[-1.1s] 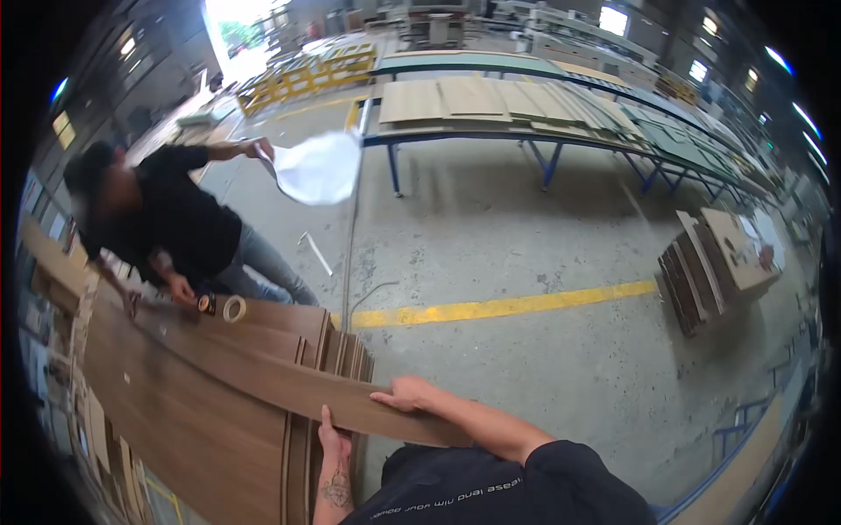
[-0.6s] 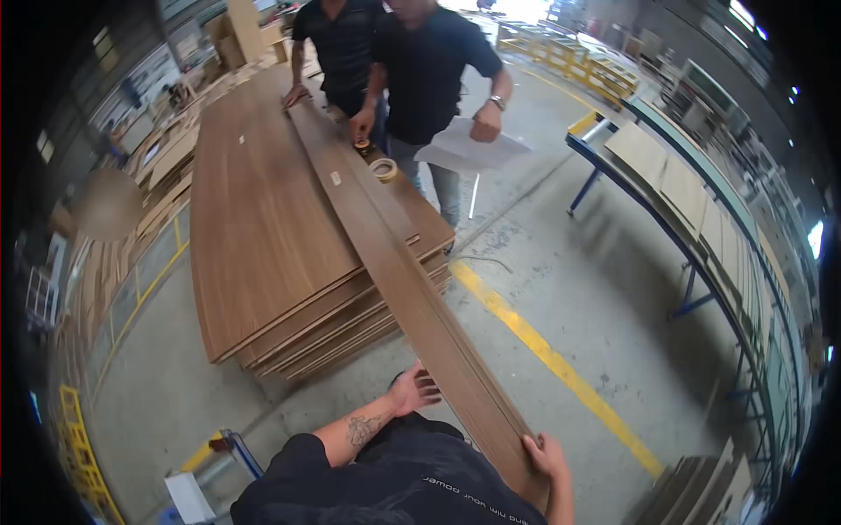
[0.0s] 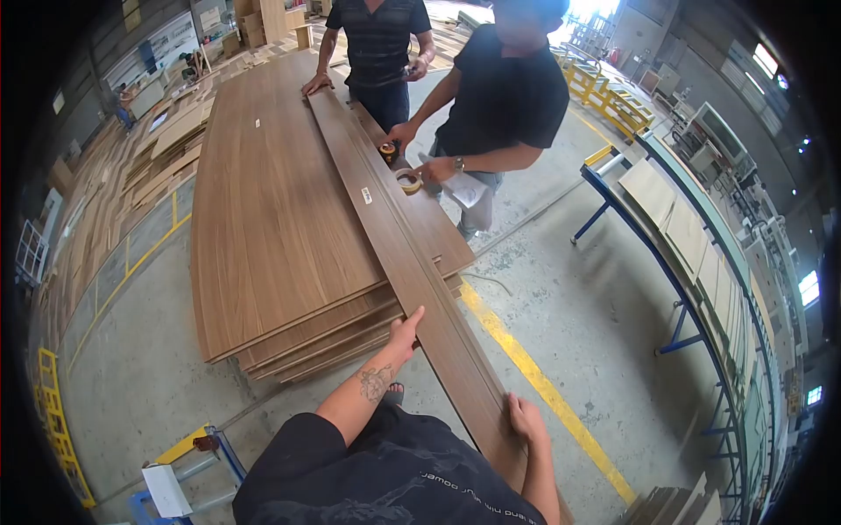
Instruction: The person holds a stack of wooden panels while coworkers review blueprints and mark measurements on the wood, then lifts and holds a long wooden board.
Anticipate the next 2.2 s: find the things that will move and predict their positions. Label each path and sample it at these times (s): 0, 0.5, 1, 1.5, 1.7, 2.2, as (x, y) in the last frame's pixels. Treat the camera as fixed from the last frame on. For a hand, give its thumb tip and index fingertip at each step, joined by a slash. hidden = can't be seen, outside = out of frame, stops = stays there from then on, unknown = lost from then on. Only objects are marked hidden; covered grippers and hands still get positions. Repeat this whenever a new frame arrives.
stack of long narrow wooden boards: (410, 269) (400, 252) (402, 248) (383, 255) (390, 271) (390, 270)
left hand: (422, 308)/(422, 313) (427, 316)/(429, 317) (414, 291)/(424, 297) (378, 303)/(408, 312) (354, 296)/(396, 301) (361, 275)/(407, 269)
right hand: (513, 395)/(513, 407) (490, 356)/(498, 378) (464, 326)/(471, 345) (457, 377)/(462, 392) (470, 404)/(476, 417) (481, 423)/(486, 439)

